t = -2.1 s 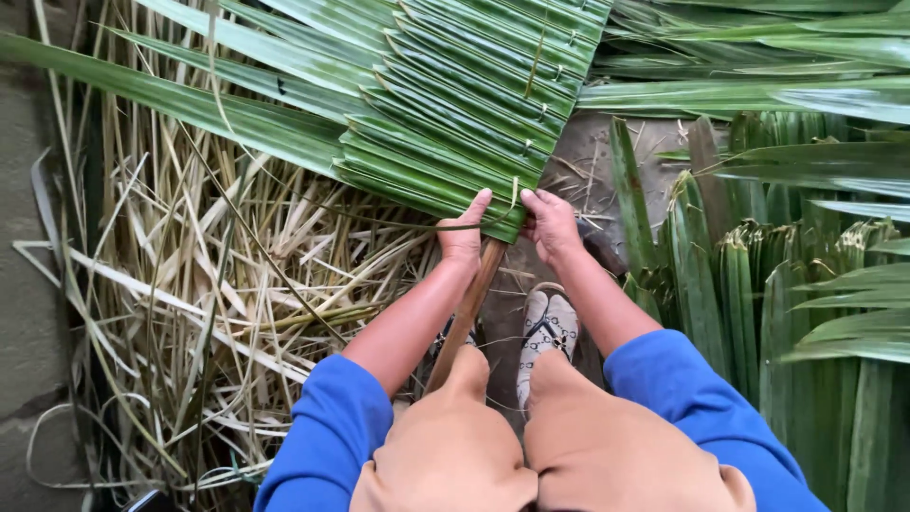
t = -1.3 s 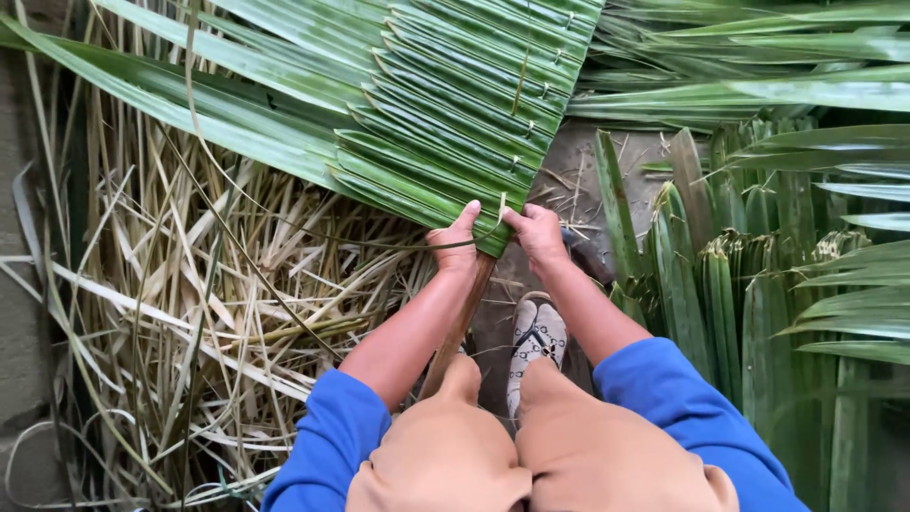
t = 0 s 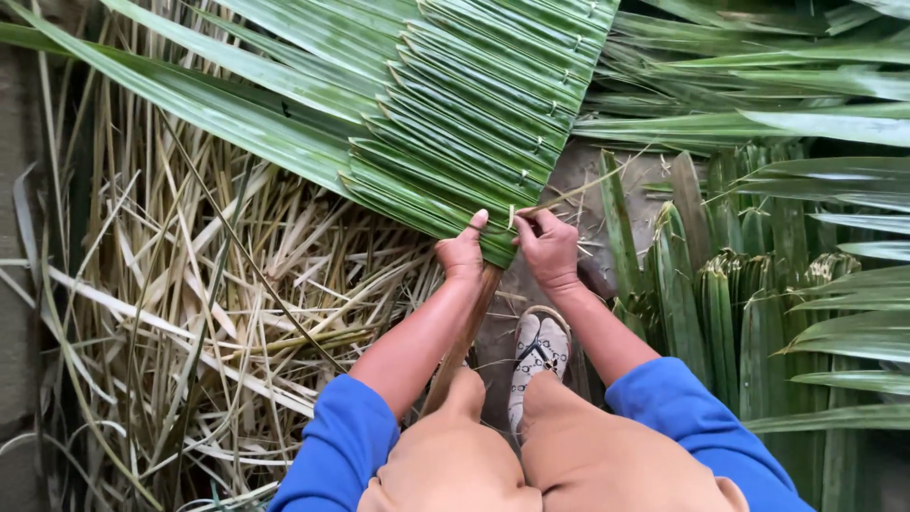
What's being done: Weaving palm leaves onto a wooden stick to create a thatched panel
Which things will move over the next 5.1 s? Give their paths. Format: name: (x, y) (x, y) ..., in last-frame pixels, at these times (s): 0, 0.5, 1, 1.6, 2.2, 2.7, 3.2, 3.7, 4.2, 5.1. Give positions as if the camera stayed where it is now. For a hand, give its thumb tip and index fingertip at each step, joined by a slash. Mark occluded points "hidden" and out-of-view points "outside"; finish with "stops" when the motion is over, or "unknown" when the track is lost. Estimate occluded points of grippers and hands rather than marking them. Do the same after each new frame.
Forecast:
thatched palm panel on a wooden stick: (472, 128) (464, 120) (466, 120) (464, 116) (462, 114) (455, 81) (474, 66) (464, 79) (457, 84) (455, 99)
long thin stitching strip: (547, 203) (506, 223) (522, 204) (508, 214) (488, 232) (487, 175) (388, 154) (374, 187) (375, 171) (456, 227)
left hand: (486, 206)/(471, 215) (472, 191)/(455, 209) (478, 187)/(460, 205) (477, 189)/(455, 205) (470, 194)/(454, 208) (462, 166)/(441, 185) (473, 144)/(452, 164) (468, 142)/(447, 161) (466, 137)/(445, 162) (460, 181)/(447, 203)
right hand: (517, 219)/(516, 214) (510, 219)/(508, 216) (510, 212)/(508, 212) (511, 208)/(511, 207) (500, 216)/(505, 216) (530, 190)/(533, 189) (501, 222)/(505, 218) (502, 218)/(501, 209) (481, 215)/(488, 203) (479, 218)/(480, 218)

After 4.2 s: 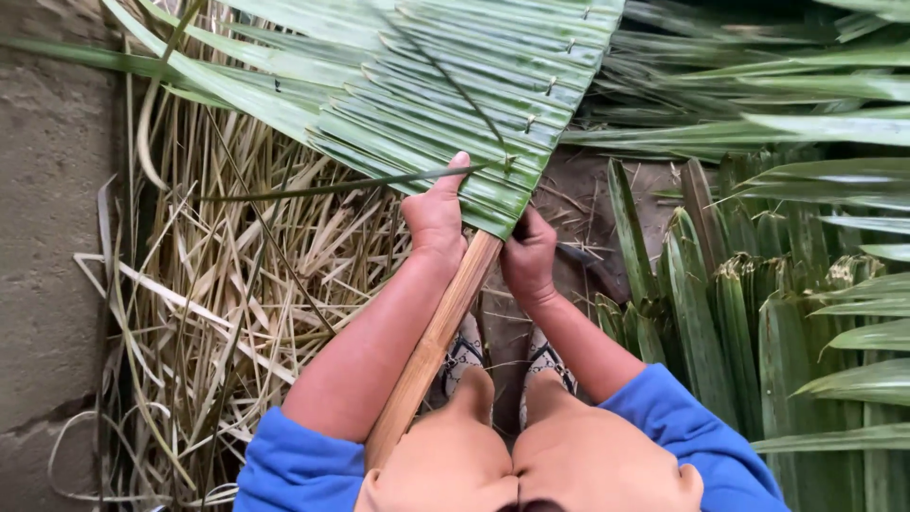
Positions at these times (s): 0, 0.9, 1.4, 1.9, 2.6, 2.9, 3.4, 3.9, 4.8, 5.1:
thatched palm panel on a wooden stick: (462, 97) (422, 124) (439, 133) (436, 133) (443, 128) (437, 109) (459, 89) (456, 86) (458, 91) (465, 88)
long thin stitching strip: (384, 181) (461, 234) (466, 277) (496, 297) (549, 200) (494, 237) (563, 183) (555, 186) (493, 235) (496, 270)
left hand: (471, 147)/(452, 171) (467, 190)/(456, 212) (481, 200)/(469, 223) (480, 210)/(471, 226) (493, 217)/(480, 225) (489, 215)/(478, 219) (506, 169)/(494, 182) (505, 172)/(492, 185) (511, 185)/(495, 196) (513, 188)/(503, 203)
right hand: (486, 223)/(493, 211) (484, 226)/(485, 225) (493, 294)/(493, 297) (862, 124)/(857, 72) (511, 176)/(509, 166) (533, 178)/(543, 175) (515, 217)/(522, 200) (501, 213)/(501, 212) (480, 282)/(471, 280) (480, 270)/(475, 236)

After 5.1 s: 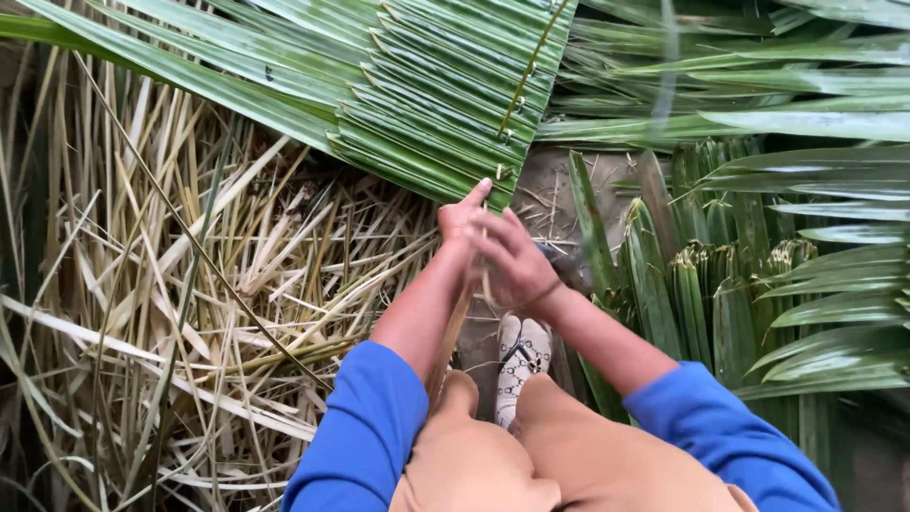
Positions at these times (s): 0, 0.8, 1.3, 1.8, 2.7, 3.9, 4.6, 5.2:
thatched palm panel on a wooden stick: (448, 85) (448, 96) (437, 89) (445, 65) stops
bunch of long green palm leaves: hidden hidden hidden hidden (590, 352) (600, 379) (633, 359) (588, 363)
long thin stitching strip: (483, 270) (490, 228) (474, 244) (467, 242) (384, 263) (546, 233) stops
left hand: (489, 186)/(478, 202) (485, 182)/(474, 197) (481, 175)/(461, 179) (461, 197)/(447, 205) (363, 319)/(366, 303) outside/(515, 486) (651, 325)/(608, 284) (566, 277)/(542, 250)
right hand: (473, 272)/(466, 238) (479, 287)/(469, 283) (450, 284)/(473, 314) (549, 290)/(589, 243) (646, 351)/(651, 350) (655, 372)/(660, 356) (637, 426)/(649, 416) (627, 366)/(641, 351)

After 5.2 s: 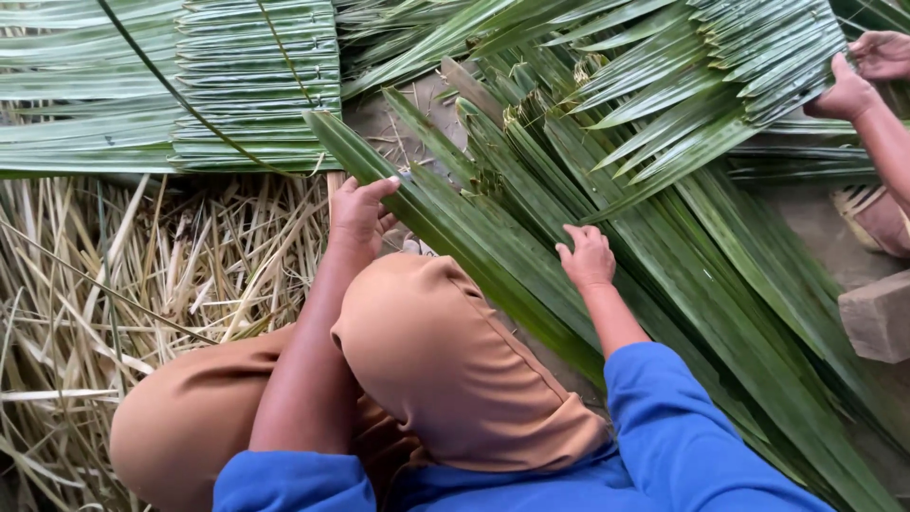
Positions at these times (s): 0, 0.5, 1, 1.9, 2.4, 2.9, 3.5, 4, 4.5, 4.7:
bunch of long green palm leaves: (483, 249) (483, 250) (473, 216) (454, 199) (378, 84) (384, 219) (391, 212) (395, 214) (385, 213) (386, 211)
left hand: (396, 180)/(376, 172) (391, 175)/(376, 167) (411, 165)/(400, 163) (418, 164)/(406, 166) (67, 57)/(60, 77) (283, 221)/(278, 245) (296, 217)/(295, 227) (299, 218)/(298, 226) (296, 215)/(297, 227) (320, 213)/(320, 227)
right hand: (561, 249)/(567, 231) (571, 243)/(577, 237) (486, 229)/(490, 211) (471, 223)/(484, 204) (425, 112)/(425, 23) (387, 216)/(370, 205) (383, 207)/(372, 194) stops

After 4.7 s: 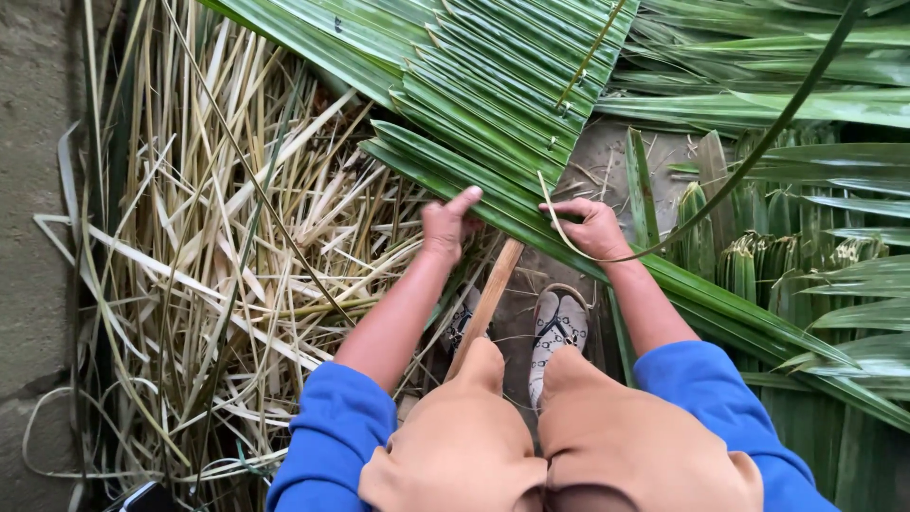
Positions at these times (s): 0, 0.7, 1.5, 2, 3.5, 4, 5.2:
thatched palm panel on a wooden stick: (503, 77) (503, 77) (503, 77) (503, 77) (538, 48) (526, 57) (498, 55)
bunch of long green palm leaves: (537, 228) (531, 223) (471, 191) (425, 179) (433, 165) stops
long thin stitching strip: (657, 245) (657, 245) (657, 245) (657, 245) (657, 245) (657, 245) (543, 215)
left hand: (474, 192)/(458, 201) (516, 208)/(498, 219) (505, 181)/(496, 200) (448, 166)/(432, 183) (504, 175)/(483, 188) (503, 163)/(482, 178) (499, 168)/(478, 179)
right hand: (547, 228)/(547, 208) (536, 215)/(544, 231) (529, 201)/(535, 200) (530, 206)/(535, 206) (543, 194)/(544, 204) (572, 141)/(577, 132) (567, 158)/(571, 164)

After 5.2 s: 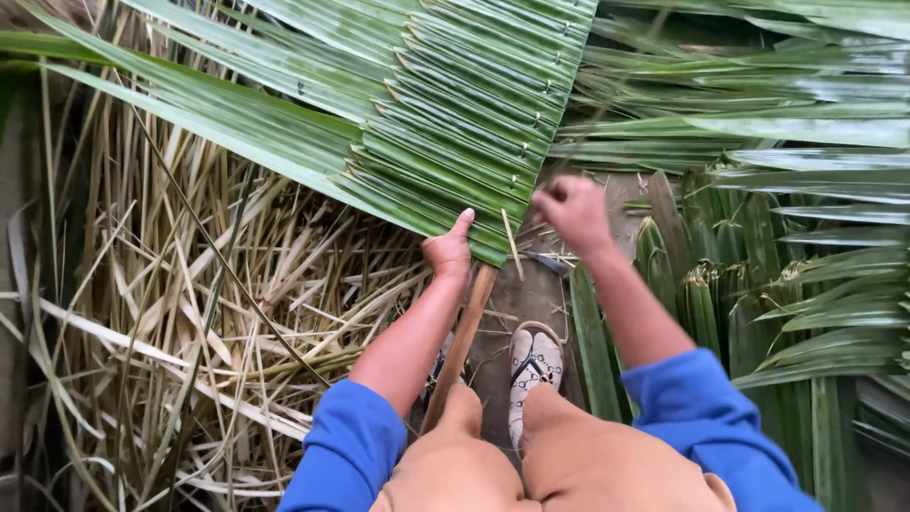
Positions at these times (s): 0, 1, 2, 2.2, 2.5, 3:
thatched palm panel on a wooden stick: (462, 121) (457, 121) (449, 93) (454, 91) stops
bunch of long green palm leaves: (405, 209) (405, 206) (395, 171) (400, 174) stops
long thin stitching strip: (515, 253) (462, 297) (478, 178) (361, 209) (367, 326) (355, 321)
left hand: (471, 207)/(452, 218) (469, 210)/(452, 223) (460, 170)/(442, 183) (463, 160)/(440, 186) (464, 167)/(450, 196) (466, 169)/(446, 198)
right hand: (533, 196)/(537, 201) (502, 222)/(503, 223) (505, 203)/(506, 187) (500, 204)/(507, 191) (517, 244)/(517, 230) (495, 233)/(502, 240)

